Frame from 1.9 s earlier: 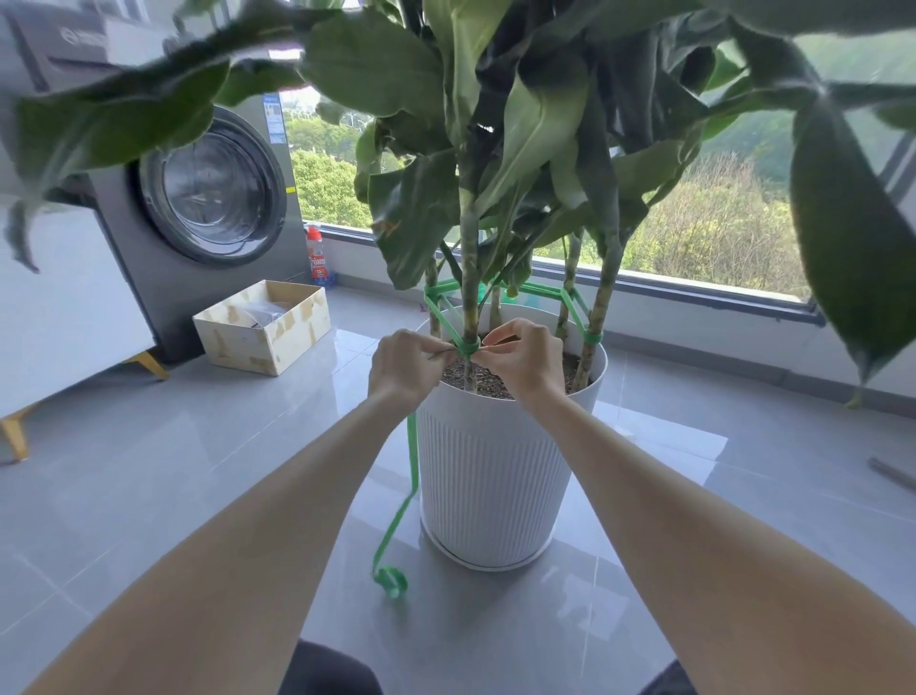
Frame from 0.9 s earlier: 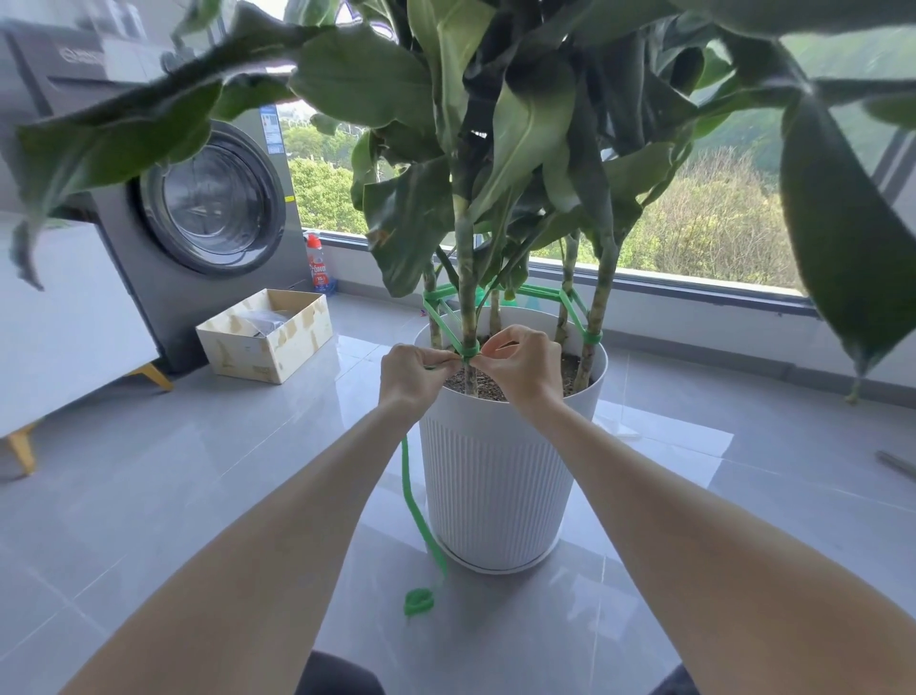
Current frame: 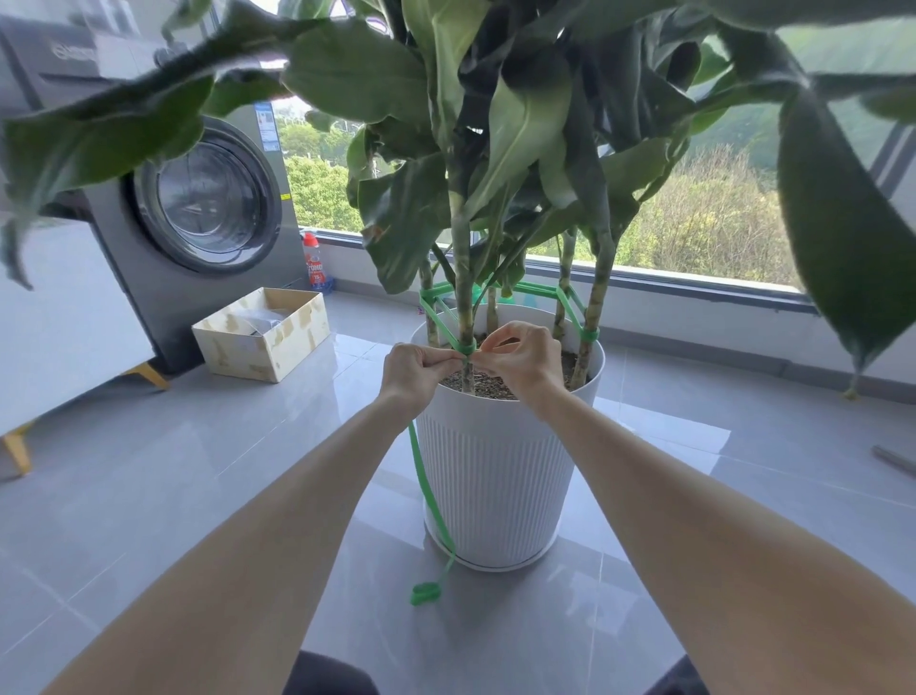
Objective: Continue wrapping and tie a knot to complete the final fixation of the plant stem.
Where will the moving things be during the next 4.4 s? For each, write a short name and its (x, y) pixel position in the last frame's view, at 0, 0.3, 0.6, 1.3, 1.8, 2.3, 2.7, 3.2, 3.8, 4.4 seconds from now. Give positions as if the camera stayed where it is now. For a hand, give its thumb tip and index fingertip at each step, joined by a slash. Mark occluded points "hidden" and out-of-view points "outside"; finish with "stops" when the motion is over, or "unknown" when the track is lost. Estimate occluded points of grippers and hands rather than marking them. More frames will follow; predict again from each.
left hand: (459, 363)/(457, 352) (459, 363)/(458, 353) (466, 363)/(461, 354) (450, 327)/(463, 362) (449, 327)/(465, 355) (452, 337)/(451, 350) (470, 358)/(451, 353) (468, 357)/(449, 351) (465, 353)/(438, 341) (464, 355)/(438, 346)
right hand: (468, 359)/(483, 350) (471, 357)/(487, 348) (482, 363)/(490, 348) (479, 368)/(480, 377) (473, 353)/(476, 348) (475, 351)/(475, 346) (473, 351)/(477, 346) (470, 349)/(477, 347) (472, 358)/(465, 350) (467, 355)/(465, 348)

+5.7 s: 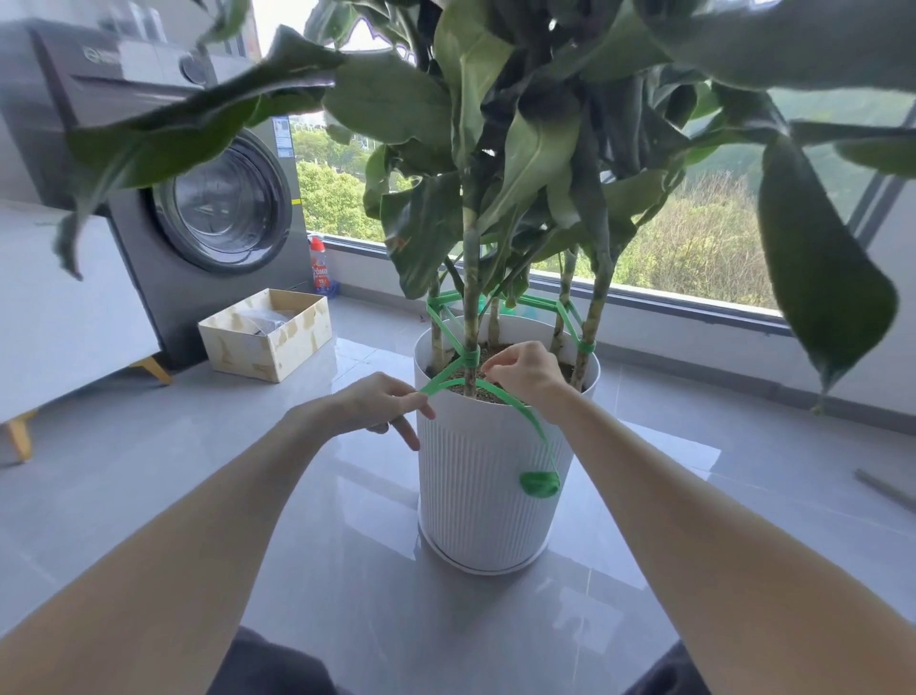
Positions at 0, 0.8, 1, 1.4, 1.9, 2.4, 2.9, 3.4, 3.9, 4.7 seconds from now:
green plant tie ribbon: (455, 371) (447, 409) (445, 428) (457, 382) (475, 378) (476, 368) (473, 367) (479, 370) (498, 374) (516, 370)
left hand: (427, 395)/(434, 419) (430, 458)/(421, 475) (411, 495)/(411, 496) (433, 403)/(417, 421) (455, 374)/(442, 373) (443, 366)/(445, 384) (404, 417)/(400, 434) (422, 512)/(418, 528) (438, 435)/(435, 445) (476, 364)/(463, 360)
right hand: (492, 372)/(479, 370) (461, 380)/(461, 384) (465, 378)/(466, 386) (477, 374)/(471, 399) (483, 377)/(484, 415) (494, 349)/(510, 391) (488, 371)/(490, 397) (511, 384)/(507, 411) (530, 384)/(528, 415) (564, 370)/(561, 399)

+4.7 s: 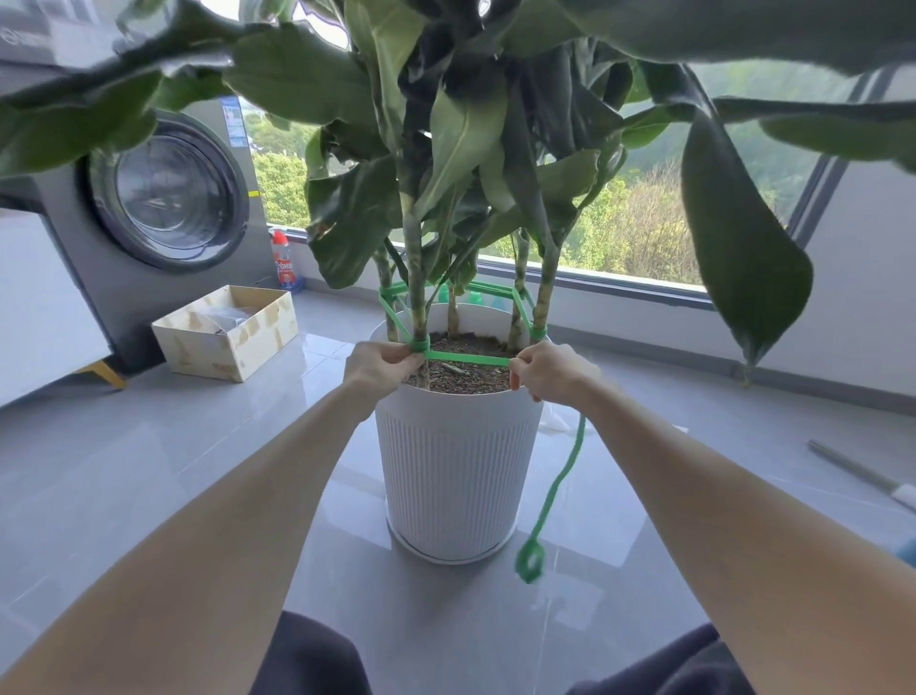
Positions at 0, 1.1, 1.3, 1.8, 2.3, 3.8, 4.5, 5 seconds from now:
green plant tie ribbon: (467, 358) (470, 357) (476, 357) (485, 353) (513, 348) (527, 339) stops
left hand: (425, 354)/(414, 350) (420, 354)/(411, 349) (418, 352)/(414, 354) (434, 348)/(425, 363) (489, 345)/(505, 327) (505, 337)/(508, 340) (516, 334)/(514, 336) (514, 333)/(514, 335)
right hand: (514, 357)/(511, 386) (521, 355)/(518, 382) (543, 362)/(538, 380) (559, 351)/(552, 368) (553, 347)/(544, 354) (541, 343)/(551, 335) (555, 335)/(546, 347) (555, 334)/(556, 332)

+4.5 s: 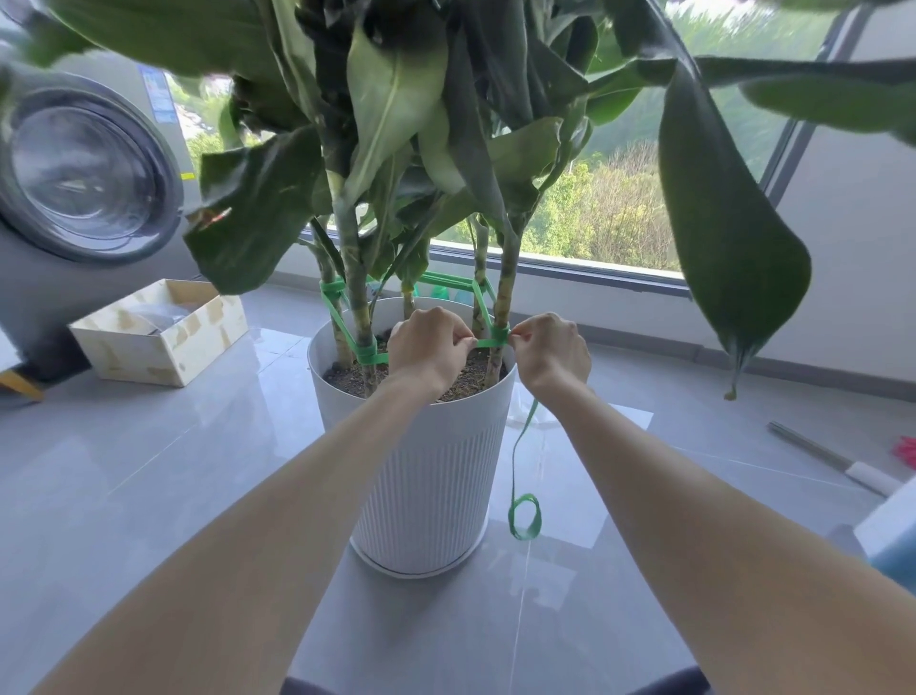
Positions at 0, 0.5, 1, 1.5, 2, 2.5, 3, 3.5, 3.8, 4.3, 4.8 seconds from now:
green plant tie ribbon: (488, 341) (487, 341) (488, 339) (479, 342) (482, 340) (477, 339) (469, 341) (461, 341) (450, 341) (441, 348) (401, 354)
left hand: (474, 334)/(473, 336) (472, 333)/(473, 335) (473, 332)/(473, 334) (458, 333)/(458, 320) (449, 333)/(480, 322) (456, 334)/(456, 329) (445, 334)/(441, 330) (431, 333)/(432, 320) (420, 330)/(424, 321) (412, 326)/(427, 316) (334, 343)/(328, 369)
right hand: (518, 333)/(509, 347) (519, 332)/(520, 329) (510, 339)/(507, 325) (513, 346)/(510, 327) (512, 341)/(512, 327) (500, 337)/(512, 323) (499, 329)/(497, 320) (477, 325)/(470, 333) (465, 330)/(461, 340) (451, 336)/(450, 339) (423, 338)/(421, 337)

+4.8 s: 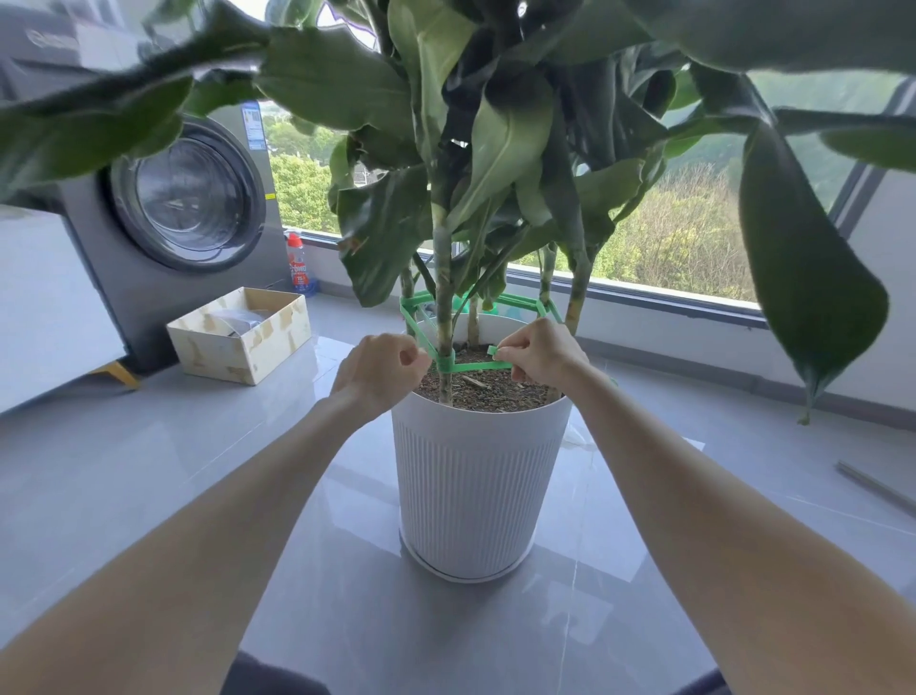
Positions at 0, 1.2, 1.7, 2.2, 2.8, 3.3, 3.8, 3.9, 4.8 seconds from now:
green plant tie ribbon: (475, 365) (451, 365) (444, 365) (448, 363) (447, 363) (460, 362) (466, 361) (467, 361) (488, 361)
left hand: (421, 351)/(413, 375) (431, 363)/(425, 342) (430, 360)/(425, 360) (417, 357)/(410, 365) (424, 372)/(417, 376) (433, 380)/(425, 390) (443, 385)/(438, 392) (443, 385)/(439, 392) (431, 370)/(444, 371)
right hand: (497, 351)/(494, 351) (459, 356)/(454, 354) (458, 355)/(454, 354) (480, 350)/(471, 352) (468, 364)/(461, 360) (489, 370)/(488, 353) (492, 363)/(486, 360) (496, 367)/(487, 359) (481, 409)/(474, 408)

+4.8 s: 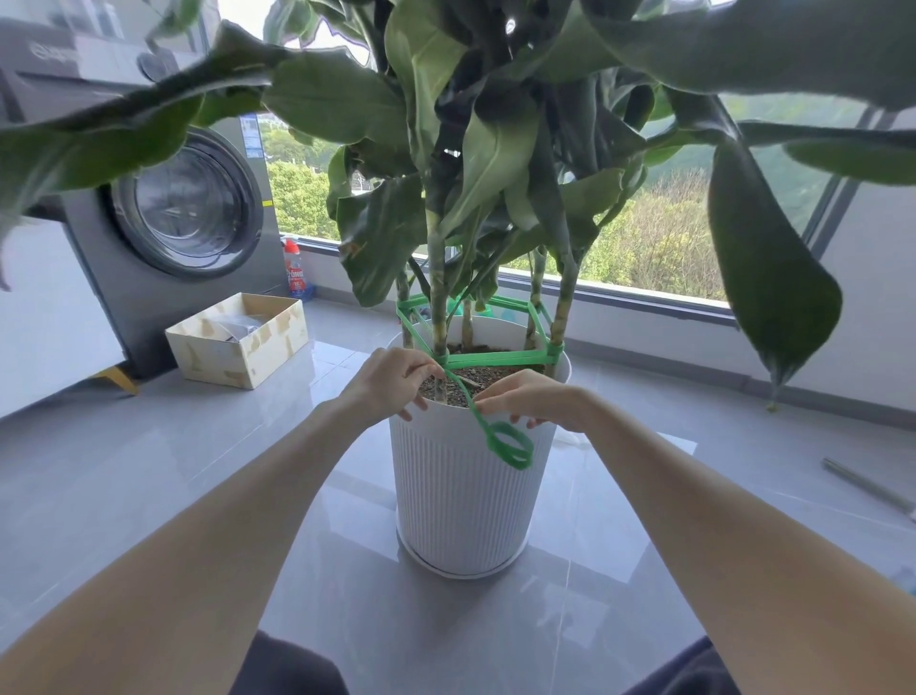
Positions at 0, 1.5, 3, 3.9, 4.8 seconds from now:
green plant tie ribbon: (479, 360) (487, 361) (501, 360) stops
left hand: (425, 368)/(438, 370) (444, 372)/(423, 368) (446, 368)/(434, 365) (474, 357)/(469, 354) (470, 361)/(449, 366)
right hand: (473, 405)/(467, 405) (523, 362)/(531, 379) (586, 369)/(583, 379) (576, 357)/(577, 366) (576, 358)/(571, 361)

